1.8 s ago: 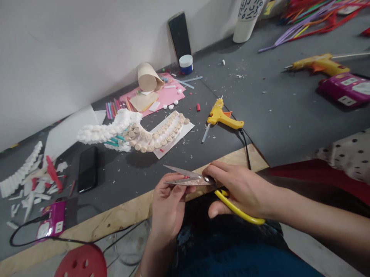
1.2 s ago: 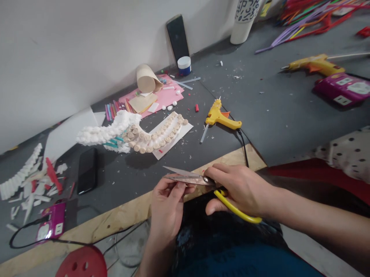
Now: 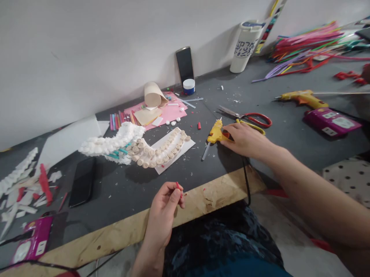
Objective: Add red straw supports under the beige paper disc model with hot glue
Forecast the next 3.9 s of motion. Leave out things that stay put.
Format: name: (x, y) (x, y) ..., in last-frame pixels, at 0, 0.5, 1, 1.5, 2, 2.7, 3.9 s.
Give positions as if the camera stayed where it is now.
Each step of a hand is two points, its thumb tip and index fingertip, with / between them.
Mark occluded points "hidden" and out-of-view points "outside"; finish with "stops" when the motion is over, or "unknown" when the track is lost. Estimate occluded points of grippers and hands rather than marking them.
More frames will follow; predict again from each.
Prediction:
yellow hot glue gun: (217, 134) (235, 131) (211, 207) (211, 208) (212, 208) (211, 215) (212, 214)
thin red straw piece: (178, 187) (174, 185) (173, 186) (173, 188) (174, 188) (167, 179) (170, 176)
left hand: (180, 187)/(182, 191) (173, 187)/(175, 187) (170, 188)/(173, 185) (170, 190)/(174, 185) (170, 190)/(173, 185) (170, 176)/(170, 183) (172, 175)/(173, 179)
right hand: (223, 140)/(224, 131) (233, 138)/(226, 133) (205, 221)/(214, 220) (206, 227)/(214, 220) (205, 227)/(216, 220) (203, 236)/(207, 216) (198, 228)/(211, 217)

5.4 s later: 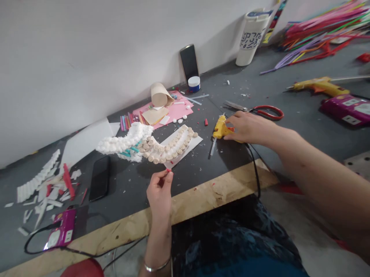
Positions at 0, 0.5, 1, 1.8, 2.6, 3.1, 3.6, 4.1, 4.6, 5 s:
thin red straw piece: (168, 170) (166, 173) (157, 164) (160, 166) (161, 166) stops
left hand: (170, 172)/(169, 172) (169, 174)/(168, 174) (159, 169)/(159, 168) (163, 167)/(162, 167) (164, 167)/(163, 168) (164, 166)/(165, 168) stops
right hand: (221, 135)/(226, 125) (186, 151)/(168, 139) (178, 157)/(172, 144) (179, 161)/(173, 149) (179, 161)/(174, 149) (179, 160)/(173, 148) (181, 159)/(175, 148) (180, 159)/(175, 148) (181, 160)/(175, 147) (181, 160)/(175, 145)

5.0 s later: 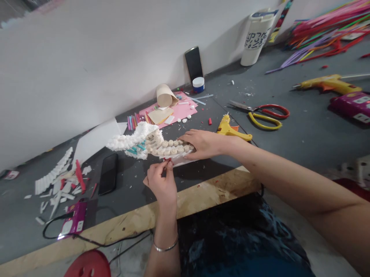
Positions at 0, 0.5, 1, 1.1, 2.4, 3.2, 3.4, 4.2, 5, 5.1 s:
thin red straw piece: (168, 160) (175, 161) (175, 161) (175, 161) hidden hidden hidden (181, 155) (174, 155) (172, 151)
beige paper disc model on white base: (171, 148) (172, 148) (174, 148) (174, 149) (172, 150) (173, 150) (171, 151) (174, 141) (173, 139) (172, 137)
left hand: (170, 161)/(170, 162) (164, 165)/(164, 163) (172, 168)/(171, 162) (173, 168)/(172, 163) (175, 163)/(178, 163) (175, 165)/(176, 164) (169, 168)/(170, 165) (172, 160)/(172, 157) (162, 160)/(166, 162) (161, 161)/(165, 165)
right hand: (185, 157)/(179, 142) (192, 153)/(179, 138) (196, 150)/(181, 133) (196, 152)/(181, 139) (182, 161)/(174, 143) (185, 163)/(171, 142) (188, 157)/(174, 148) (188, 146)/(176, 134) (181, 149)/(173, 133) (180, 144)/(173, 128)

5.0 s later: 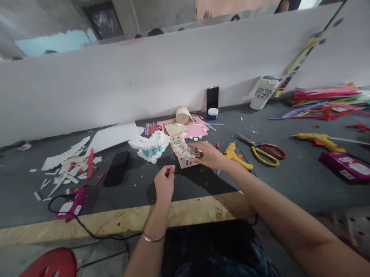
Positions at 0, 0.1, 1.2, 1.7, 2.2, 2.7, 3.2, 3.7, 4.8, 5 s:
thin red straw piece: (187, 162) (187, 159) hidden hidden hidden hidden (185, 140) (196, 132) (199, 137) (198, 137)
beige paper disc model on white base: (186, 151) (186, 148) (192, 144) (192, 144) (192, 144) (191, 146) (194, 128) (207, 123) (212, 128) (210, 127)
left hand: (172, 166)/(174, 169) (172, 166)/(173, 171) (188, 177)/(186, 190) (188, 179)/(187, 189) (186, 176)/(188, 174) (187, 177)/(188, 171) (195, 167)/(196, 169) (205, 165)/(201, 154) (195, 163)/(196, 162) (192, 159)/(195, 158)
right hand: (190, 160)/(187, 146) (190, 156)/(188, 142) (224, 158)/(211, 161) unknown

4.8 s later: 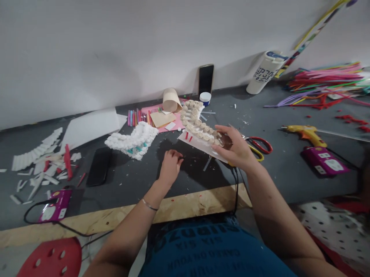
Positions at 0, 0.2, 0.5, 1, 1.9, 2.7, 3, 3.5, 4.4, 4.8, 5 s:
beige paper disc model on white base: (199, 129) (198, 129) (203, 127) (178, 143) (174, 151) (174, 149) (174, 154) stops
short red straw piece: (206, 138) (206, 138) (206, 138) (206, 138) (206, 138) (206, 136) (206, 136) (193, 145) (177, 183) stops
left hand: (182, 159)/(183, 157) (180, 155)/(182, 154) (161, 172)/(165, 177) unknown
right hand: (212, 146)/(215, 128) (210, 145)/(212, 127) (215, 145)/(218, 126) (184, 154)/(187, 140) (183, 165)/(184, 148) (206, 135)/(208, 135) (209, 133)/(210, 133) (194, 145)/(194, 146) (176, 185)/(178, 187) stops

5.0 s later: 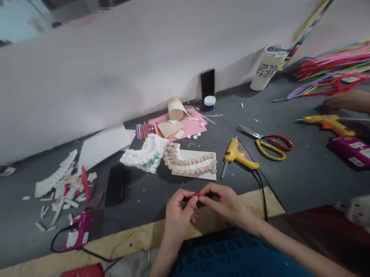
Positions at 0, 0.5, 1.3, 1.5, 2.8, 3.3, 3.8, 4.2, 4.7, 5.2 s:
short red straw piece: (197, 196) (196, 191) (199, 191) (201, 195) hidden (231, 136) (213, 144) (218, 164) (219, 171) (216, 181)
long red straw: (86, 183) (86, 183) (86, 183) (86, 183) (86, 183) (83, 180) (139, 156) (193, 129) (201, 133) (201, 133)
left hand: (196, 195)/(196, 198) (202, 191)/(198, 195) (203, 192)/(199, 195) (202, 194)/(201, 197) (101, 201)/(103, 199) (92, 177)/(88, 180) (146, 163)/(142, 168) (189, 136)/(185, 126) (222, 173)/(221, 174) (215, 182)/(217, 184)

